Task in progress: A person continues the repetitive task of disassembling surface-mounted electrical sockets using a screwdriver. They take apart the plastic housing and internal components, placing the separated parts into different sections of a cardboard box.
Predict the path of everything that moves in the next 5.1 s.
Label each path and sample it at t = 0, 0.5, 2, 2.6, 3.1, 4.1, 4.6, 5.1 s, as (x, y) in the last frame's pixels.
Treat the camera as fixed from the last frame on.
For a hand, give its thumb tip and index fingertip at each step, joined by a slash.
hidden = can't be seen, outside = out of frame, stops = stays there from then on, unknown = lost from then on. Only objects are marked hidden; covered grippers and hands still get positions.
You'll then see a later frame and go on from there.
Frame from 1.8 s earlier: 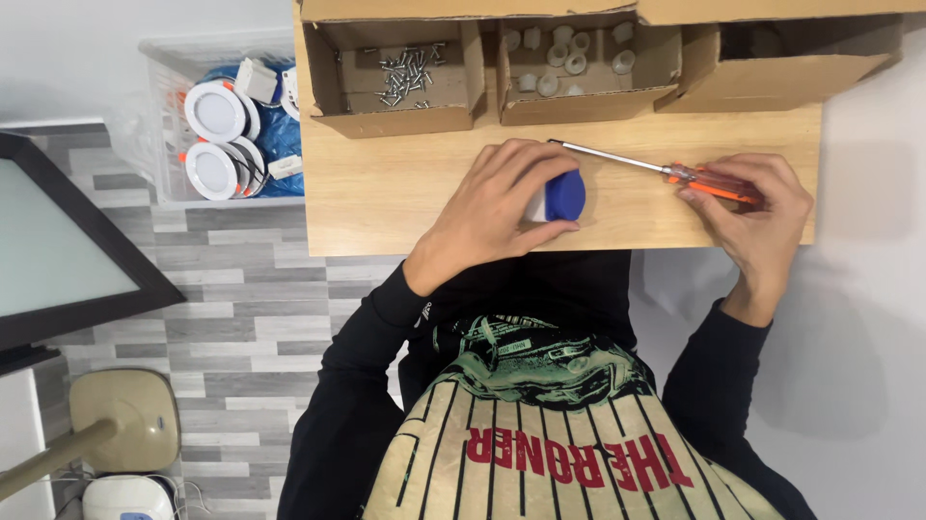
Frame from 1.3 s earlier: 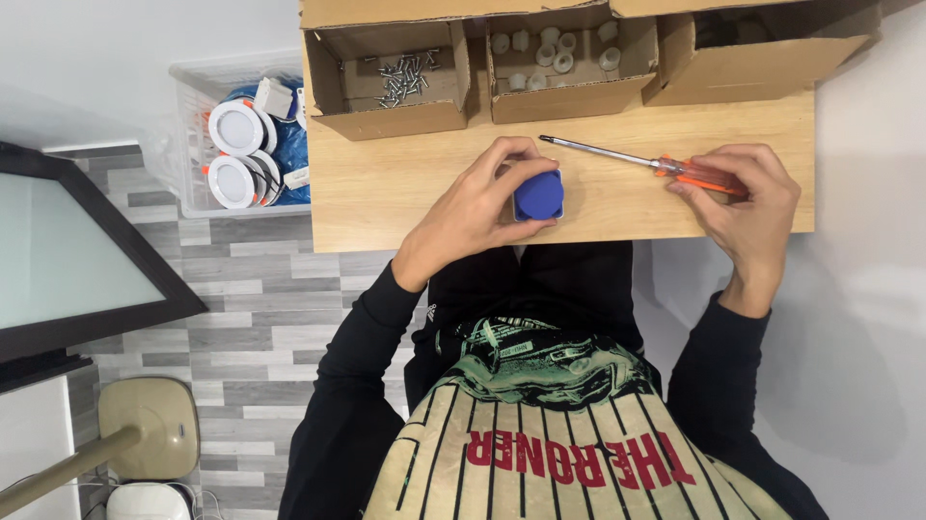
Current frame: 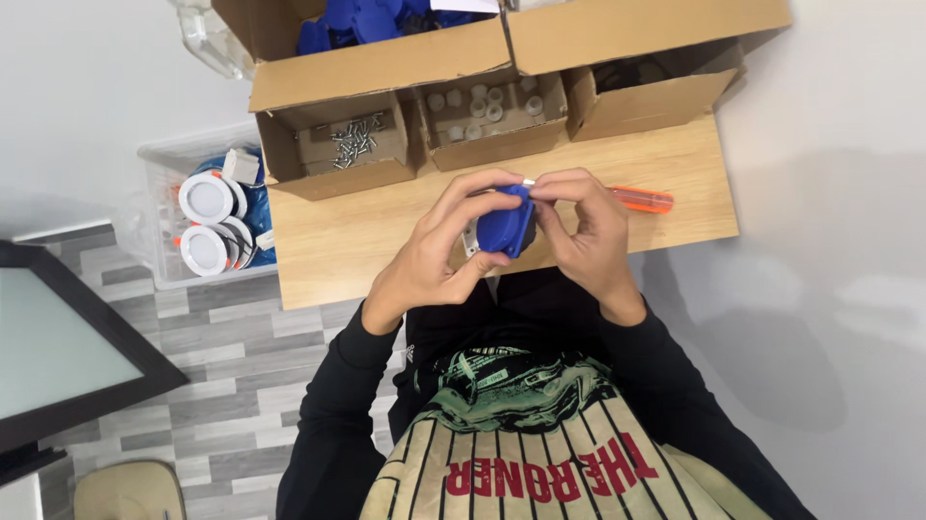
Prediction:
blue socket with flip lid and black back: (505, 225) (340, 132) outside (64, 55) (184, 29) outside outside outside
orange-handled screwdriver: (603, 195) (603, 195) (610, 157) outside outside outside (529, 22) (586, 44)
left hand: (517, 260)/(522, 197) (360, 206)/(295, 103) (3, 188)/outside (13, 161)/(80, 12) (70, 59)/outside outside outside outside
right hand: (532, 196)/(530, 189) (693, 107)/(690, 107) (607, 155)/(587, 140) (717, 29)/outside (757, 48)/(697, 52) outside/(470, 16) outside/(464, 22) outside/(518, 40)

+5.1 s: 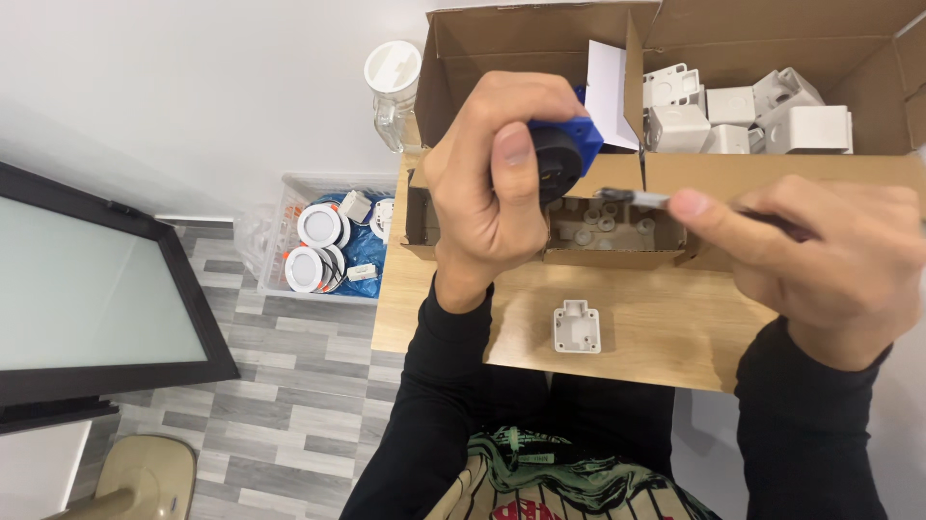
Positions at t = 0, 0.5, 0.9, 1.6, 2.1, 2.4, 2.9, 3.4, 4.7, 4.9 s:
blue socket with flip lid and black back: (557, 153) (563, 156) (566, 150) (559, 139) (549, 159) (548, 169) (559, 149) (546, 127) (558, 144) (563, 143)
orange-handled screwdriver: (760, 220) (729, 210) (736, 202) (727, 196) (662, 225) (666, 227) (726, 210) (735, 199) (731, 207) (748, 201)
left hand: (512, 128)/(566, 113) (539, 133)/(583, 111) (531, 117)/(578, 121) (529, 92)/(566, 108) (512, 121)/(556, 133) (512, 139)/(564, 139) (514, 101)/(573, 111) (501, 84)/(546, 88) (509, 99)/(563, 103) (518, 92)/(571, 107)
right hand: (776, 179)/(688, 196) (711, 162)/(647, 193) (665, 172)/(631, 195) (722, 151)/(625, 169) (630, 216)/(599, 202) (632, 241)/(599, 209) (708, 165)/(638, 188) (662, 156)/(618, 180) (728, 157)/(634, 173) (710, 165)/(632, 174)

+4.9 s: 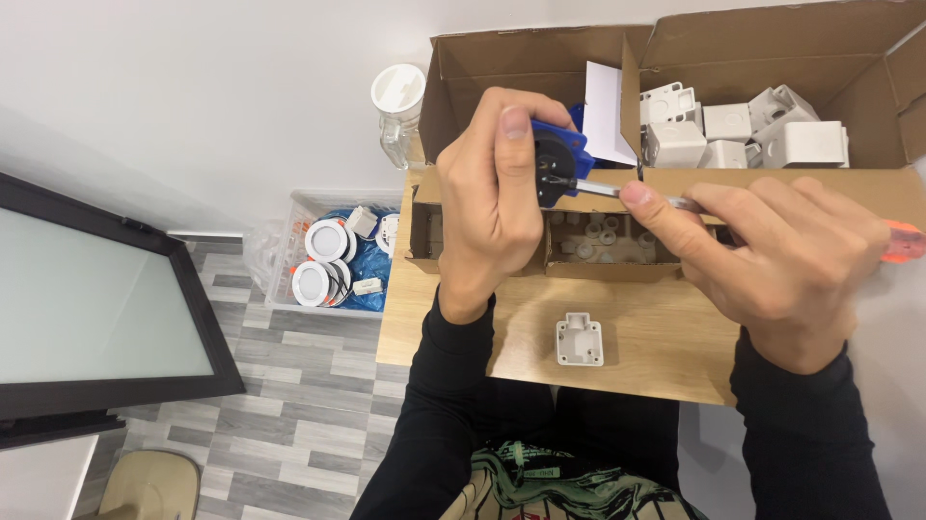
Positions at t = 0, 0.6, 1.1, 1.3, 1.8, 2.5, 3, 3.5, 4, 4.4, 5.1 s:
blue socket with flip lid and black back: (556, 160) (554, 170) (554, 164) (558, 166) (545, 158) (583, 145) (617, 192) (611, 202) (633, 207) (626, 200) (633, 199)
orange-handled screwdriver: (738, 214) (680, 239) (732, 212) (731, 212) (759, 203) (785, 191) (760, 237) (755, 244) (736, 257) (712, 254) (802, 242)
left hand: (511, 114)/(563, 127) (517, 129)/(560, 140) (516, 118)/(565, 132) (520, 119)/(568, 133) (500, 133)/(555, 111) (624, 197)/(584, 88) (653, 219)/(657, 122) (664, 232)/(668, 143) (622, 266)/(678, 148) (627, 235)/(672, 141) (618, 186)/(689, 165)
right hand: (701, 180)/(626, 189) (632, 237)/(610, 210) (680, 168)/(643, 175) (697, 159)/(642, 178) (695, 156)/(679, 172) (744, 169)/(748, 142) (655, 228)/(701, 163) (639, 255)/(706, 164) (618, 255)/(689, 174) (621, 233)/(673, 180) (737, 225)/(694, 162)

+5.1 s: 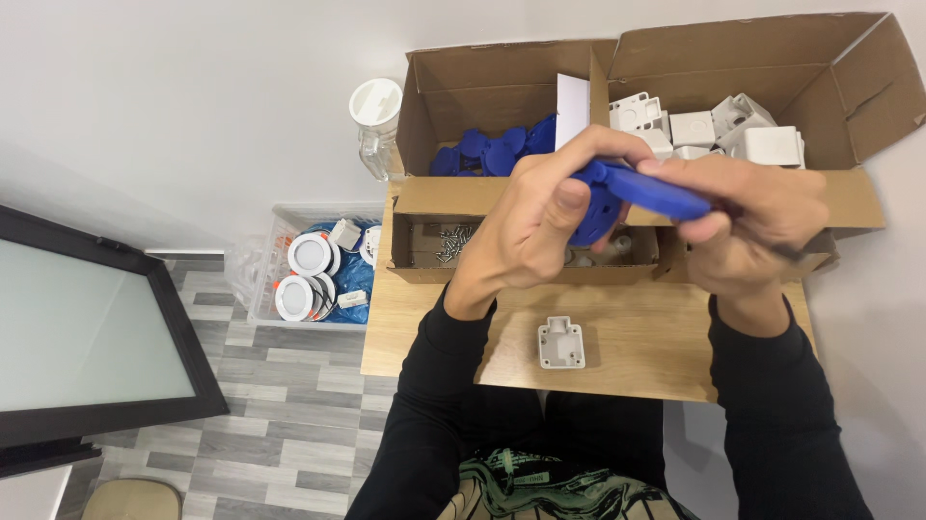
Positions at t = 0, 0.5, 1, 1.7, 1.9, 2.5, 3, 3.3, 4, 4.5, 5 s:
blue socket with flip lid and black back: (600, 202) (615, 200) (598, 199) (589, 196) (588, 197) (593, 192) (590, 199) (598, 184) (579, 171) (601, 170) (521, 119)
orange-handled screwdriver: (760, 238) (768, 161) (768, 197) (675, 256) (675, 256) (678, 247) (743, 228) (718, 228) (722, 224) (703, 230) (665, 238)
left hand: (580, 189)/(651, 169) (592, 174)/(677, 170) (564, 162)/(672, 155) (554, 153)/(638, 134) (562, 157)/(641, 136) (578, 170)/(652, 121) (580, 162)/(662, 151) (563, 145)/(648, 127) (617, 211)/(600, 97) (634, 212)/(630, 123) (535, 147)/(522, 121)
right hand: (699, 224)/(658, 166) (739, 120)/(691, 199) (718, 166)/(673, 219) (585, 244)/(628, 180) (575, 238)/(627, 184) (584, 225)/(630, 173) (676, 216)/(676, 164) (630, 226)/(664, 158) (646, 220)/(677, 144) (633, 190)/(658, 141) (583, 248)/(586, 198)

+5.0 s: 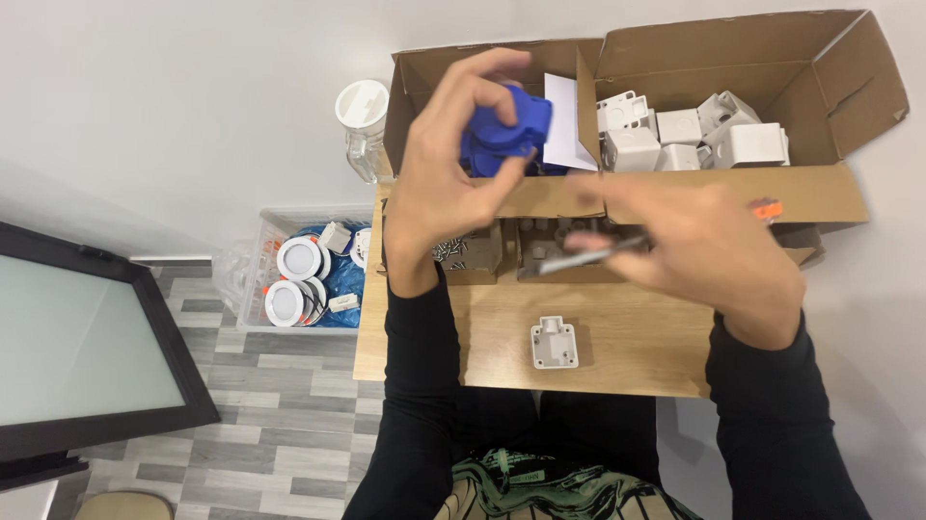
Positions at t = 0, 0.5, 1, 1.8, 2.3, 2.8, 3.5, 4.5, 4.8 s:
white square socket housing: (553, 345) (550, 348) (541, 310) (674, 204) (672, 207) (660, 200) (648, 205) (633, 211) (641, 217)
orange-handled screwdriver: (655, 240) (584, 311) (592, 292) (753, 254) (759, 270) (769, 276) (767, 273) (750, 268) (733, 281)
left hand: (524, 151)/(511, 125) (519, 112)/(490, 88) (513, 96)/(484, 86) (631, 256)/(666, 89) (605, 243)/(660, 98) (590, 239)/(643, 90) (647, 286)/(616, 138) (634, 245)/(608, 172) (648, 242)/(647, 184)
right hand: (574, 250)/(576, 201) (565, 381)/(531, 314) (563, 338)/(519, 289) (637, 260)/(731, 173) (654, 262)/(740, 206) (668, 252)/(754, 215) (683, 278)/(750, 206) (665, 245)/(717, 201) (639, 258)/(687, 219)

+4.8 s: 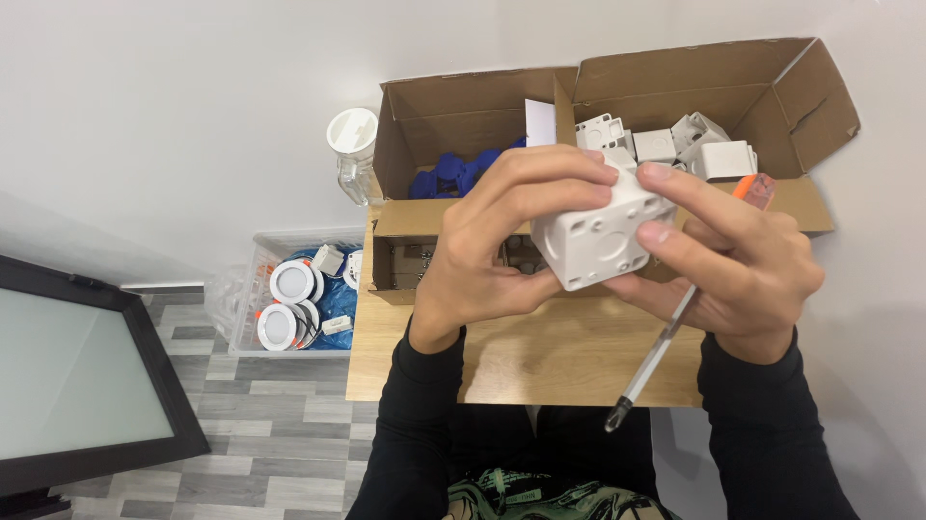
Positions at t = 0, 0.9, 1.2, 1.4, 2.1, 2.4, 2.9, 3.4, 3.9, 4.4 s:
white square socket housing: (598, 227) (588, 233) (586, 235) (584, 236) (583, 235) (579, 235) (577, 230) (576, 222) (575, 218) (642, 155)
orange-handled screwdriver: (696, 286) (677, 277) (677, 278) (674, 281) (675, 280) (675, 281) (665, 278) (665, 273) (663, 271) (750, 214)
left hand: (611, 250)/(604, 197) (582, 227)/(610, 198) (579, 232)/(611, 200) (573, 234)/(611, 201) (580, 235)/(608, 200) (581, 235)/(609, 198) (582, 227)/(603, 193) (582, 220)/(603, 183) (571, 216)/(600, 179) (594, 211)/(584, 142)
right hand: (610, 267)/(650, 229) (594, 250)/(611, 231) (589, 256)/(615, 235) (590, 259)/(613, 238) (582, 257)/(609, 235) (582, 255)/(608, 234) (582, 252)/(606, 222) (587, 251)/(601, 212) (593, 249)/(597, 211) (650, 209)/(699, 134)

